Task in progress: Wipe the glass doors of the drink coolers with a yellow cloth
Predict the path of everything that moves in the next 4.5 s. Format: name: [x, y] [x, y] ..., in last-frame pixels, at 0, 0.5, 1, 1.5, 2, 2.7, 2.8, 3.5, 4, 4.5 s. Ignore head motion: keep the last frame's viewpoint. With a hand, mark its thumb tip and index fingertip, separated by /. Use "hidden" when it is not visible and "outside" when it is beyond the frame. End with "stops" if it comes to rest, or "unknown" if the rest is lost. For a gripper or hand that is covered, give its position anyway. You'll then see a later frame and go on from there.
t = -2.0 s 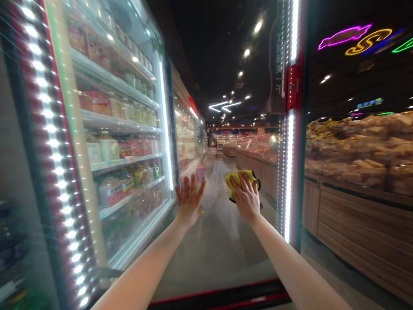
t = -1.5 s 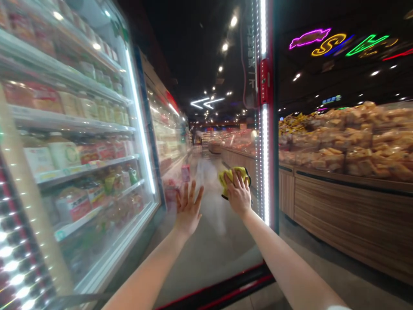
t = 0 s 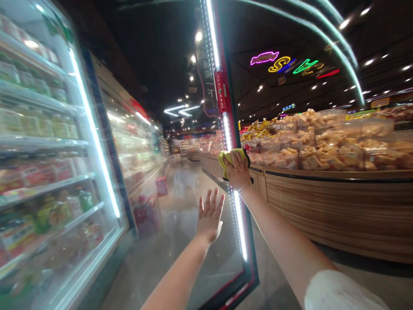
yellow cloth with black trim: [234, 161] [242, 201] [224, 195] [225, 201] [213, 211] [208, 215] [193, 217] [188, 243] [170, 259] [144, 264]
left hand: [219, 221]/[223, 195] [219, 231]/[224, 205] [210, 238]/[216, 211] [197, 247]/[199, 220] [180, 259]/[181, 232] [160, 280]/[158, 249] [158, 280]/[155, 250] [129, 297]/[126, 266] outside/[117, 276] outside/[87, 291]
right hand: [228, 169]/[223, 157] [238, 210]/[232, 198] [222, 205]/[217, 192] [220, 210]/[221, 195] [210, 222]/[205, 207] [201, 225]/[202, 208] [185, 231]/[184, 212] [185, 256]/[172, 246] [168, 273]/[151, 264] [143, 283]/[122, 282]

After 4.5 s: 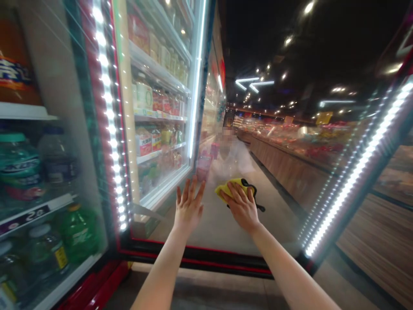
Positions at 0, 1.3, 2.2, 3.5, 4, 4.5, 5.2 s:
yellow cloth with black trim: [236, 189] [214, 175] [190, 168] [163, 190] [157, 192] [148, 201] [167, 203]
left hand: [198, 205]/[204, 183] [175, 209]/[177, 186] [160, 213]/[156, 189] [140, 225]/[135, 203] [131, 233]/[127, 210] [128, 239]/[123, 216] [141, 233]/[138, 210]
right hand: [231, 201]/[221, 191] [208, 188]/[197, 175] [184, 182]/[173, 171] [156, 204]/[147, 202] [147, 205]/[138, 203] [139, 219]/[126, 215] [166, 216]/[156, 215]

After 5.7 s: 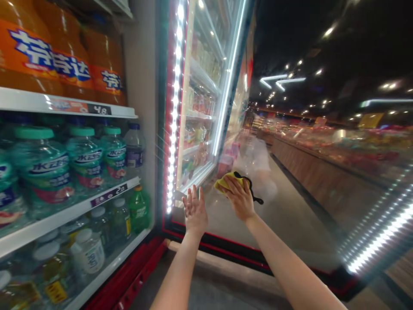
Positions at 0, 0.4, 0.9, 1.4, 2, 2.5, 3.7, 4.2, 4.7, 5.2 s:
yellow cloth with black trim: [233, 183] [244, 197] [260, 201] [280, 197] [299, 208] [310, 213] [343, 222] [363, 217] [401, 215] [379, 240]
left hand: [200, 208]/[201, 189] [217, 208]/[224, 192] [235, 204]/[238, 189] [249, 205]/[252, 191] [260, 209]/[266, 193] [269, 213]/[278, 198] [289, 223]/[308, 214] [293, 226]/[313, 217] [297, 224]/[319, 217] [298, 228]/[320, 220]
right hand: [229, 196]/[219, 188] [240, 207]/[231, 199] [256, 211]/[247, 202] [272, 206]/[266, 194] [290, 213]/[285, 202] [300, 219]/[297, 206] [332, 228]/[339, 213] [345, 222]/[360, 210] [378, 221]/[382, 203] [363, 244]/[361, 225]

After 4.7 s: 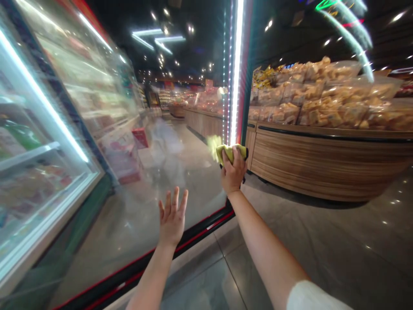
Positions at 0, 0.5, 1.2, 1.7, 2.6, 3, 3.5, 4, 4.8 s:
yellow cloth with black trim: [232, 154] [236, 175] [217, 183] [215, 186] [201, 200] [201, 203] [179, 213] [164, 228] [146, 235]
left hand: [177, 210]/[186, 194] [182, 211]/[189, 195] [180, 215]/[186, 199] [175, 223]/[183, 206] [173, 238]/[177, 220] [161, 246]/[164, 227] [141, 261]/[145, 239] [120, 279]/[120, 256] outside/[76, 284]
right hand: [225, 166]/[222, 151] [230, 184]/[225, 171] [208, 193]/[215, 179] [207, 192]/[214, 181] [195, 212]/[192, 200] [192, 215]/[191, 201] [171, 228]/[168, 213] [160, 242]/[149, 233] [143, 248]/[126, 243]

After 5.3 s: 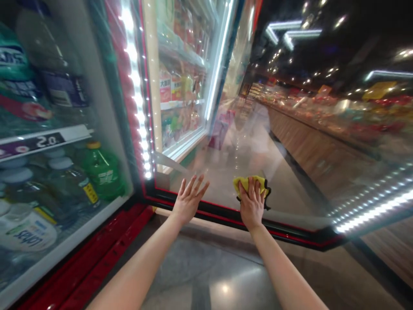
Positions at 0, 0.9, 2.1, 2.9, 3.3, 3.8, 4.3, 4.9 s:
yellow cloth with black trim: [251, 187] [220, 187] [183, 177] [177, 176] [172, 190] [182, 193] [211, 201] [241, 211]
left hand: [197, 197]/[209, 184] [180, 203]/[187, 185] [160, 207]/[160, 187] [151, 214]/[152, 193] [149, 219]/[152, 198] [158, 221]/[161, 201] [169, 218]/[172, 197] [178, 221]/[182, 201]
right hand: [243, 197]/[238, 182] [215, 196]/[202, 188] [175, 190]/[167, 183] [167, 189]/[158, 183] [166, 202]/[156, 196] [173, 205]/[167, 203] [204, 212]/[194, 208] [236, 221]/[228, 221]

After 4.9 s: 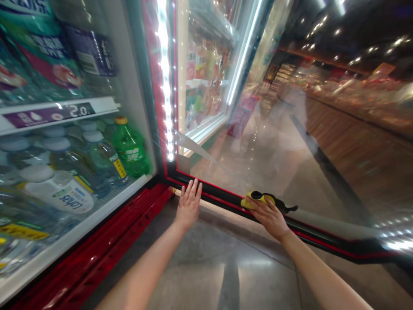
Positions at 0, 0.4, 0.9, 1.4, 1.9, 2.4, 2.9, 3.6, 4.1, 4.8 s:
yellow cloth with black trim: [262, 202] [240, 204] [191, 184] [201, 187] [249, 205] [273, 213] [284, 203] [297, 206] [326, 210] [339, 223]
left hand: [196, 203]/[201, 184] [190, 205]/[195, 186] [174, 206]/[174, 186] [183, 208]/[187, 188] [223, 224]/[238, 210] [250, 218]/[268, 210] [248, 209]/[266, 199] [255, 212]/[276, 204] [275, 220]/[299, 214] [289, 224]/[315, 218]
right hand: [256, 212]/[247, 211] [236, 214]/[227, 209] [184, 197]/[179, 191] [196, 200]/[188, 193] [249, 218]/[238, 212] [269, 223]/[262, 217] [279, 213]/[271, 208] [295, 217]/[284, 210] [318, 221]/[312, 208] [335, 222]/[359, 228]

